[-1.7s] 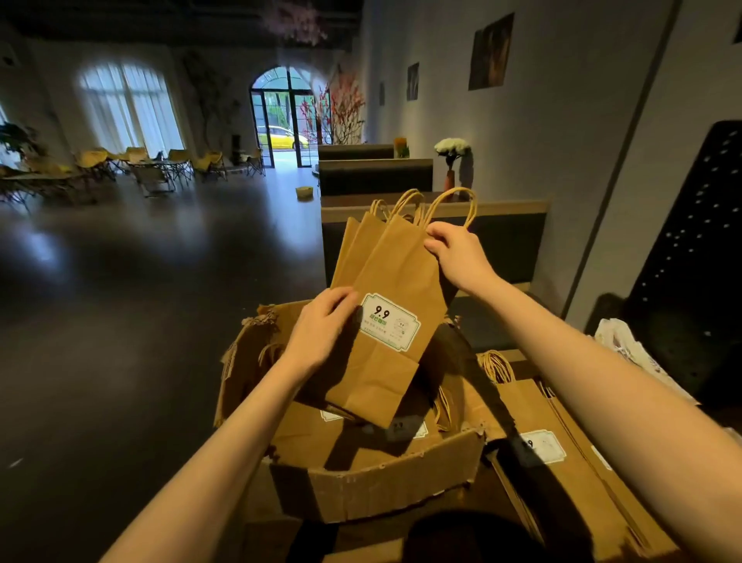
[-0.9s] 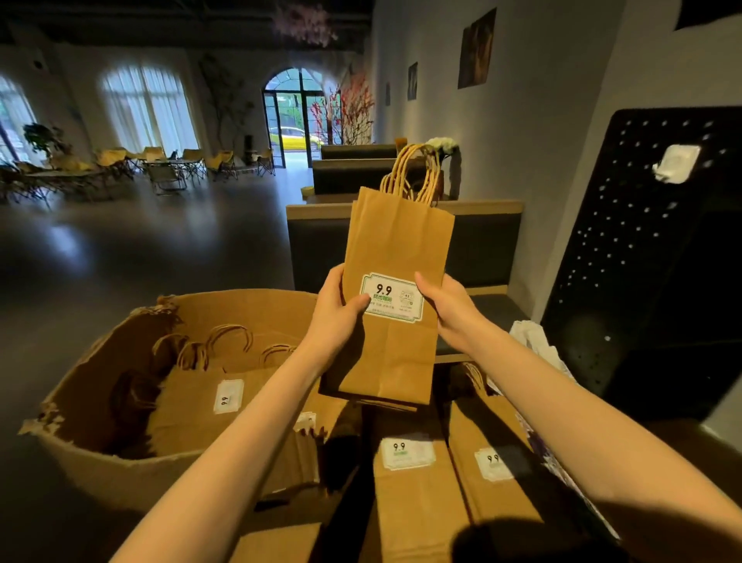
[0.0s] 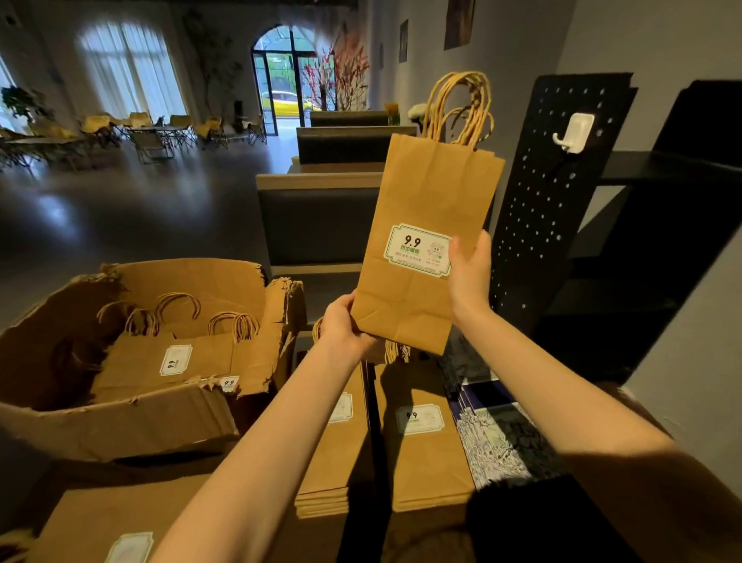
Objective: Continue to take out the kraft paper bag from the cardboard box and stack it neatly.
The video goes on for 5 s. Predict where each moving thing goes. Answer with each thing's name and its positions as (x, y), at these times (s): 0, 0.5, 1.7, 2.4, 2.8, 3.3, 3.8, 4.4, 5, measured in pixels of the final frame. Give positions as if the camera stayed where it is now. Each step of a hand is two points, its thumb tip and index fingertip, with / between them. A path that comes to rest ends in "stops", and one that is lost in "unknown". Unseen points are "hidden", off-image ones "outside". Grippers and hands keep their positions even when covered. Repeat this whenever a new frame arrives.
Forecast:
bunch of narrow kraft paper bags: (422, 244) (421, 365) (418, 419) (430, 399) stops
second bunch of narrow kraft paper bags: (165, 364) (165, 364) (165, 364) (165, 364) (165, 364) (165, 364) (165, 364) (180, 366) (172, 354)
left hand: (362, 292)/(370, 292) (406, 408)/(393, 407) (413, 419)/(406, 426) (319, 290)/(329, 298) (131, 279)/(137, 291) (80, 304)/(83, 314) (108, 306)/(117, 311) (100, 313)/(110, 314) (94, 312)/(103, 312)
right hand: (458, 238)/(466, 225) (441, 349)/(442, 336) (434, 388)/(440, 381) (355, 277)/(351, 282) (203, 277)/(204, 281) (171, 310)/(176, 313) (173, 346)/(186, 328) (153, 366)/(181, 335) (148, 340)/(171, 325)

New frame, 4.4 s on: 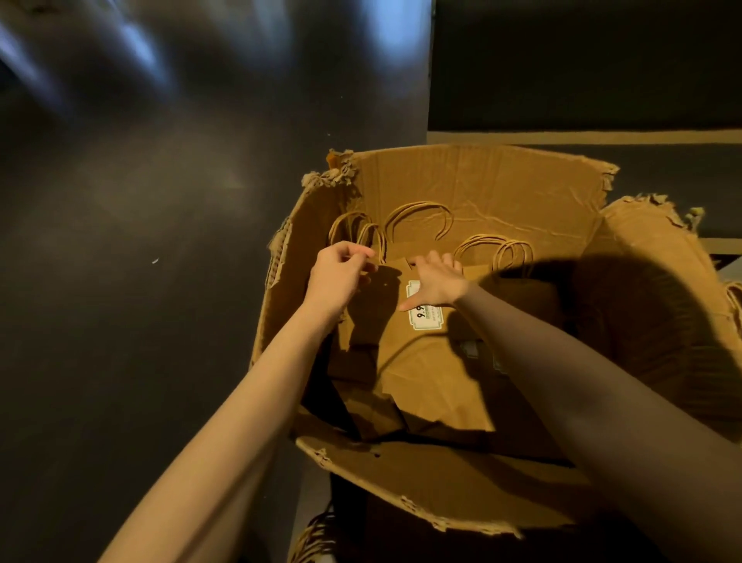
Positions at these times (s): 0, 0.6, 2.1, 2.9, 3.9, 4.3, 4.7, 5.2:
second bunch of narrow kraft paper bags: (427, 309) (431, 300) (741, 57) (505, 192) (553, 176) (447, 216) (411, 212) (404, 213)
left hand: (361, 247)/(377, 251) (357, 248)/(374, 250) (466, 89)/(443, 94) (348, 176)/(353, 192) (450, 128)/(490, 153) (407, 209)/(408, 182) (383, 208)/(383, 187) (378, 208)/(381, 190)
right hand: (397, 308)/(413, 259) (399, 278)/(412, 249) outside (564, 129)/(542, 139) (625, 131)/(657, 106) (567, 203)/(550, 190) (517, 274)/(521, 275) (487, 271)/(500, 277)

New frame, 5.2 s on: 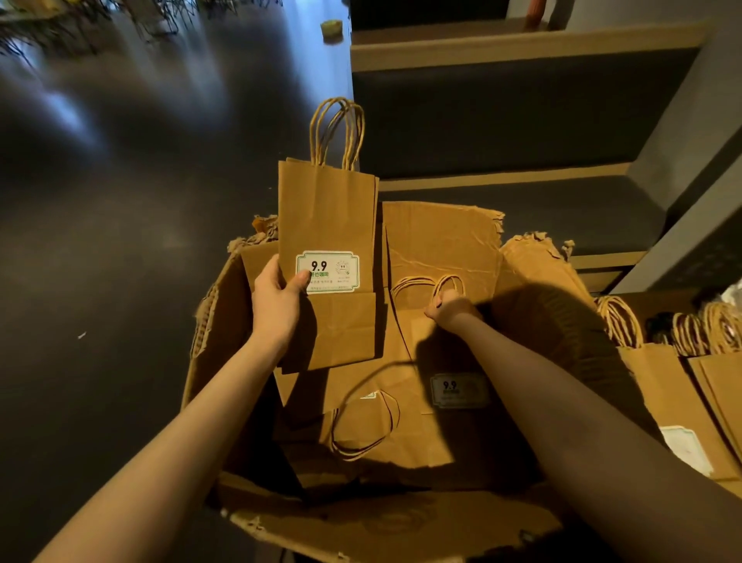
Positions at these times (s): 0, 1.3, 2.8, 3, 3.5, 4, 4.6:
second bunch of narrow kraft paper bags: (328, 269) (411, 243) outside outside outside outside outside
narrow kraft paper bag: (458, 387) (474, 421) hidden hidden hidden hidden hidden
left hand: (303, 267)/(305, 251) (418, 317)/(388, 268) outside outside outside outside outside
right hand: (419, 310)/(431, 314) (527, 35)/(488, 87) outside outside outside outside outside

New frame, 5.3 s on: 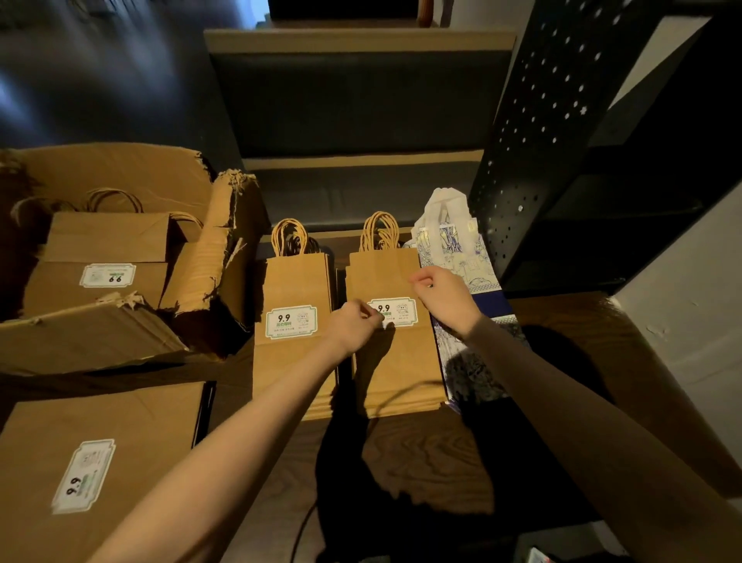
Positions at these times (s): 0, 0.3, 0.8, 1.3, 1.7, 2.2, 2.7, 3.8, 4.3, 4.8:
wide kraft paper bag: (104, 267) (104, 267) (104, 267) (104, 267) (104, 267) (102, 277) (39, 226) outside outside outside
left hand: (380, 313)/(374, 315) (326, 228)/(331, 237) (92, 164)/(104, 174) outside outside (23, 194)/(34, 201) (44, 170)/(27, 130) outside outside outside
right hand: (415, 282)/(408, 278) (367, 215)/(359, 223) (163, 158)/(163, 168) (75, 205)/(78, 212) (127, 221)/(137, 222) (149, 250)/(163, 243) (62, 174)/(64, 162) (47, 177)/(72, 173) (49, 108)/(49, 97) (94, 154)/(103, 153)

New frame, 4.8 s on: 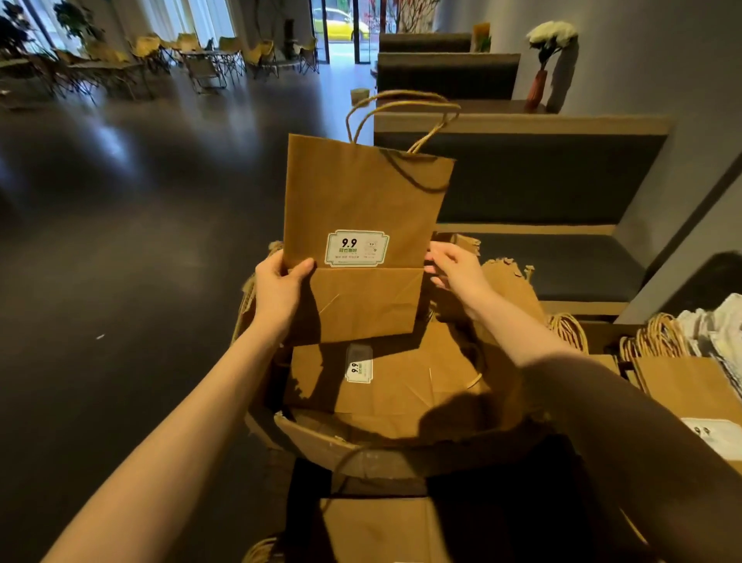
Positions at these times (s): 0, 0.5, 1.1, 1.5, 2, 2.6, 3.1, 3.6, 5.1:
wide kraft paper bag: (359, 241) (339, 258) (335, 267) (333, 268) (325, 222) (326, 215) (310, 193) (321, 261) (331, 74)
bunch of wide kraft paper bags: (388, 377) (388, 377) (384, 374) (389, 369) (420, 343) (530, 241) (525, 119) (457, 164) (531, 121)
left hand: (307, 253)/(311, 249) (303, 274)/(305, 264) (300, 280)/(302, 271) (298, 282)/(297, 272) (288, 238)/(288, 227) (291, 231)/(284, 213) (296, 218)/(297, 196) (343, 195)/(332, 170) (324, 113)/(327, 111)
right hand: (433, 247)/(424, 244) (423, 334)/(425, 318) (406, 339)/(419, 319) (409, 333)/(421, 309) (429, 275)/(438, 269) (585, 144)/(602, 123) (660, 115)/(640, 121) (600, 143)/(596, 140) (517, 243)/(529, 213)

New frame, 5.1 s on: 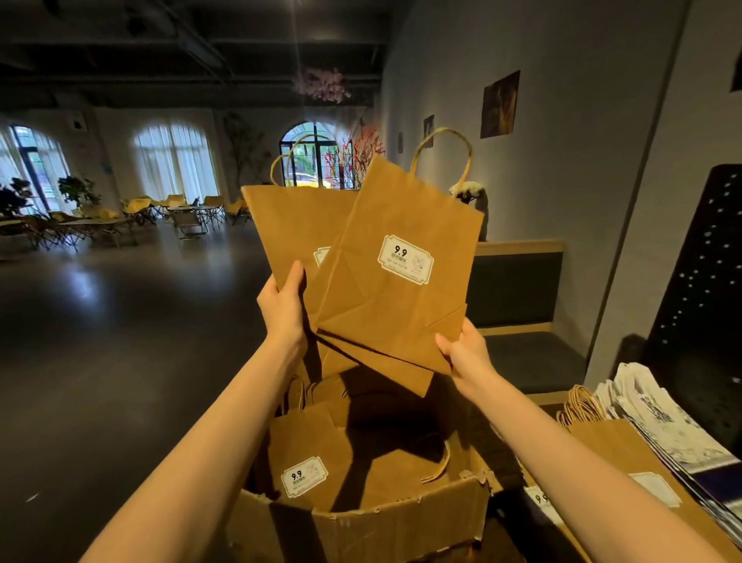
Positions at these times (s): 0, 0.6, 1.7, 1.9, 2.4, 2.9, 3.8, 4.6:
bunch of wide kraft paper bags: (400, 267) (402, 276) (376, 246) (387, 240) (400, 297) (410, 399) outside outside
left hand: (300, 264)/(301, 262) (345, 288)/(344, 270) (334, 270)/(326, 260) (298, 259)/(290, 249) (315, 349)/(310, 351) (302, 475)/(304, 465) outside outside
right hand: (435, 333)/(441, 313) (445, 296)/(447, 294) (402, 316)/(417, 308) (435, 298)/(457, 284) (476, 335)/(481, 325) (493, 428)/(493, 417) outside outside

